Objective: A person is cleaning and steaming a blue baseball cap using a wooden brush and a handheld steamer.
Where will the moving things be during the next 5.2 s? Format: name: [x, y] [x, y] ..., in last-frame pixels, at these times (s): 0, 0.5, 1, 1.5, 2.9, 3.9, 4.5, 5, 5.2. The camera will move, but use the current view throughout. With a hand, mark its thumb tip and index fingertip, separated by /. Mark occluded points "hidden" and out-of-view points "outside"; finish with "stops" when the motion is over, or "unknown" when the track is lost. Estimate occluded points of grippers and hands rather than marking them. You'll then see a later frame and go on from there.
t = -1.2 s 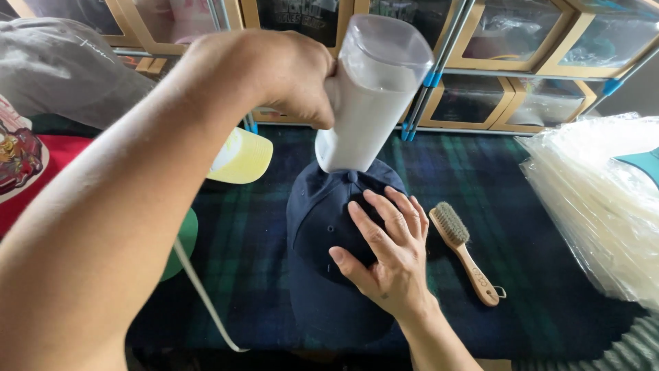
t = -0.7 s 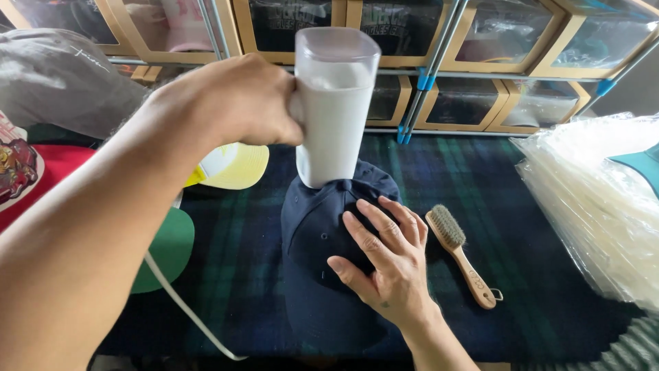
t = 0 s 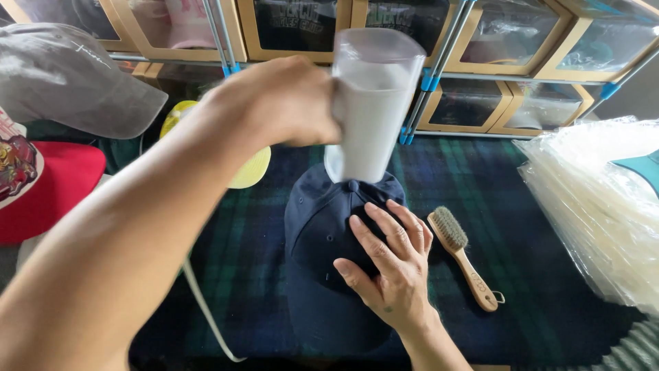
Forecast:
white handheld steamer: [369, 108] [345, 104] [255, 152] [243, 164] [425, 130] [515, 247] [211, 206] [229, 205] [229, 206]
navy blue baseball cap: [335, 249] [335, 249] [335, 249] [335, 249] [335, 249] [335, 249] [335, 249] [351, 222] [351, 228]
left hand: [330, 134]/[323, 120] [315, 121]/[306, 113] [239, 179]/[232, 182] [226, 197]/[218, 209] [309, 275]/[281, 238] outside/[331, 350] [210, 233]/[212, 239] [229, 222]/[206, 236] [281, 243]/[288, 224]
right hand: [338, 261]/[351, 222] [342, 261]/[354, 221] [352, 257]/[362, 219] [347, 257]/[358, 220] [453, 136]/[441, 151] [487, 328]/[550, 290] [426, 259]/[425, 242] [418, 227]/[396, 213] [422, 230]/[391, 218]

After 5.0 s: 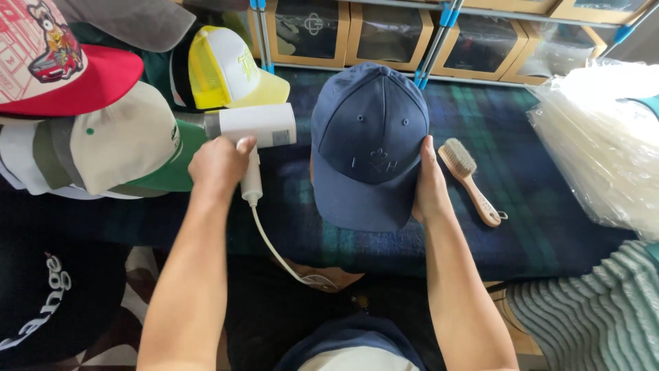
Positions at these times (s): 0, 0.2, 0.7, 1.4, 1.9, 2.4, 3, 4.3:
navy blue baseball cap: [369, 144] [371, 143] [368, 93] [365, 70] [364, 57] [367, 159] [363, 196] [369, 188]
left hand: [255, 140]/[232, 155] [307, 149]/[313, 132] [326, 72]/[313, 81] [323, 82]/[321, 80] [319, 69]/[321, 66] [321, 174]/[312, 165] [327, 165]/[327, 144] [320, 170]/[325, 161]
right hand: [433, 143]/[412, 136] [438, 138]/[408, 136] [424, 81]/[421, 78] [413, 75]/[408, 83] [416, 55]/[408, 63] [422, 156]/[420, 152] [390, 158]/[378, 140] [398, 178]/[406, 159]

